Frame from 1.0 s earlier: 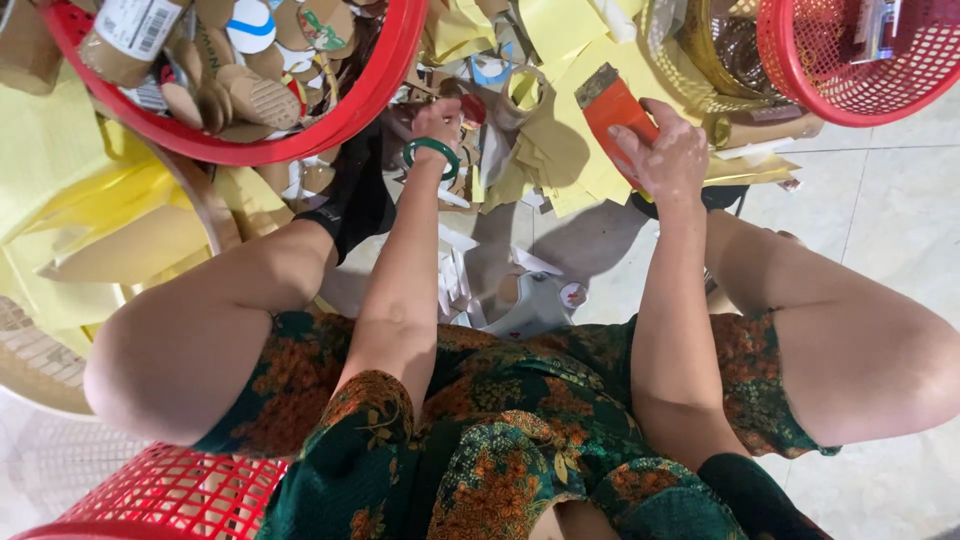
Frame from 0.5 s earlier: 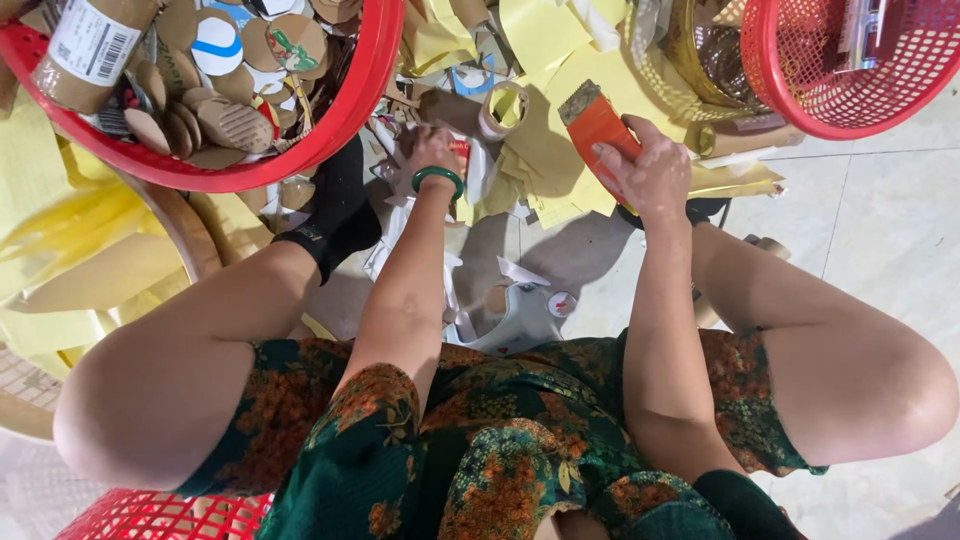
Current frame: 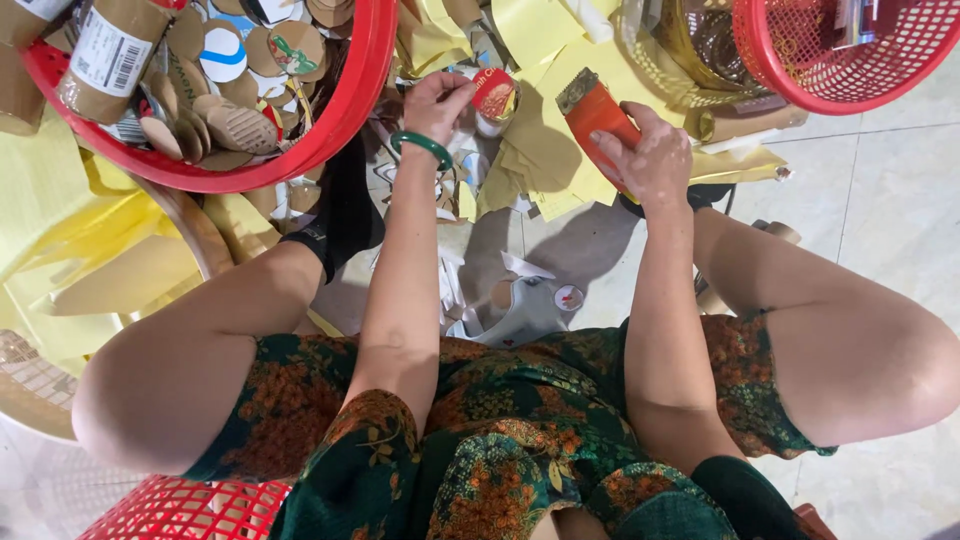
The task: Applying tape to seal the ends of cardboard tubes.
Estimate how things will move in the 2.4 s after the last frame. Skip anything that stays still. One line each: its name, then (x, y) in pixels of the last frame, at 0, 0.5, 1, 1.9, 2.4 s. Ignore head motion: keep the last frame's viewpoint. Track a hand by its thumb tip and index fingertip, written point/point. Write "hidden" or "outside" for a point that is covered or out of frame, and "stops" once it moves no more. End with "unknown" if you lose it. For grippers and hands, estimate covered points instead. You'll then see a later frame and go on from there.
orange tape cutter with metal blade: (598, 120) (603, 120) (571, 108) (550, 144) (552, 163)
red printed cardboard disc: (494, 94) (497, 100) (494, 102) (489, 106) (413, 118)
left hand: (472, 87)/(469, 83) (480, 90)/(472, 88) (490, 59)/(508, 58) (472, 82)/(466, 87) (435, 106)/(439, 93)
right hand: (594, 137)/(624, 109) (597, 137)/(630, 109) (595, 140)/(604, 89) (554, 162)/(573, 129) (551, 178)/(569, 147)

